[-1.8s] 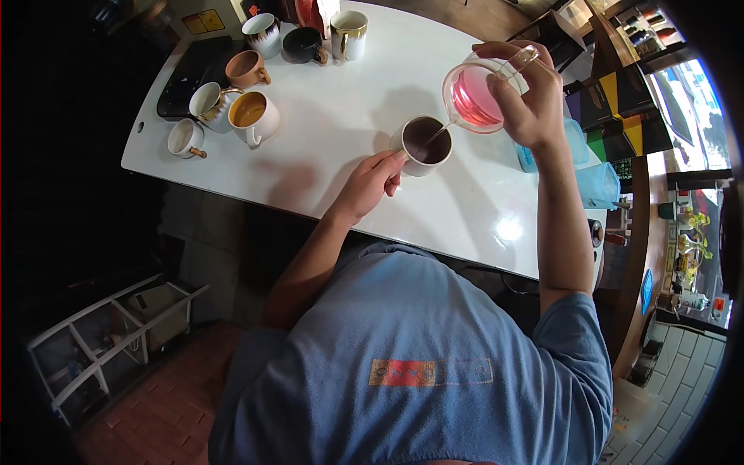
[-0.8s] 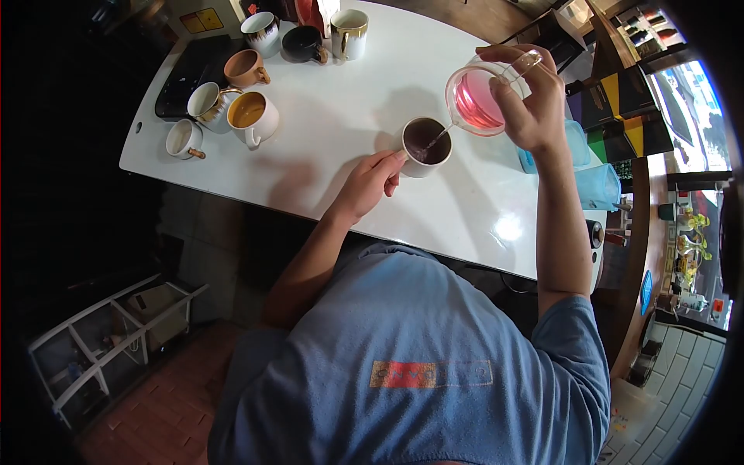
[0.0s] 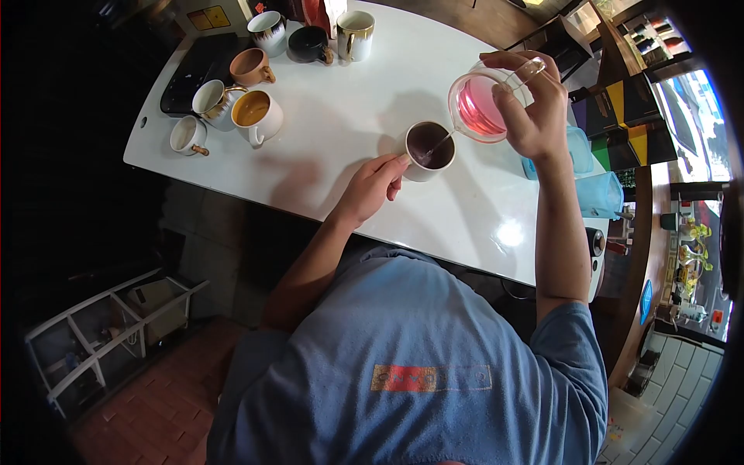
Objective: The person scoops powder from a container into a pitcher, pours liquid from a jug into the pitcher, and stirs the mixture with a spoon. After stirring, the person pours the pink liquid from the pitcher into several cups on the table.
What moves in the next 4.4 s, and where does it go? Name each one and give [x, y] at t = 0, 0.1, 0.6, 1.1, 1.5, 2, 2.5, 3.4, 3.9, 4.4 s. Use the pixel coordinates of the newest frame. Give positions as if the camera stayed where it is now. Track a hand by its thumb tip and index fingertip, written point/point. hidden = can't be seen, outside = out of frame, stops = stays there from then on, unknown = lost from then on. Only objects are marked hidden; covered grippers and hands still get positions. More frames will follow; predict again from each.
clear glass pitcher with handle: [486, 105] [488, 106] [500, 113] [514, 123] [522, 128] [517, 124] [501, 114] [472, 95] [465, 83] [459, 75]
pale gray ceramic mug: [428, 151] [430, 153] [442, 159] [459, 163] [472, 167] [471, 166] [455, 156] [422, 134] [412, 123] [409, 112]
right hand: [503, 89]/[493, 68] [505, 91]/[494, 69] [517, 100]/[507, 78] [532, 112]/[522, 87] [538, 117]/[532, 91] [534, 115]/[527, 84] [517, 99]/[510, 72] [485, 80]/[478, 56] [475, 69]/[470, 49] [467, 60]/[467, 46]

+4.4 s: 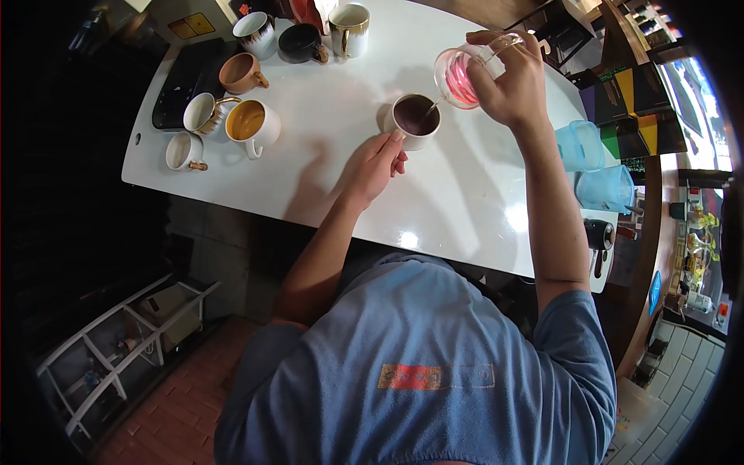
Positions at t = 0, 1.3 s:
clear glass pitcher with handle: [466, 77] [502, 101]
left hand: [397, 131]/[405, 153] [249, 144]/[267, 150]
right hand: [475, 60]/[474, 44] [530, 80]/[513, 64]

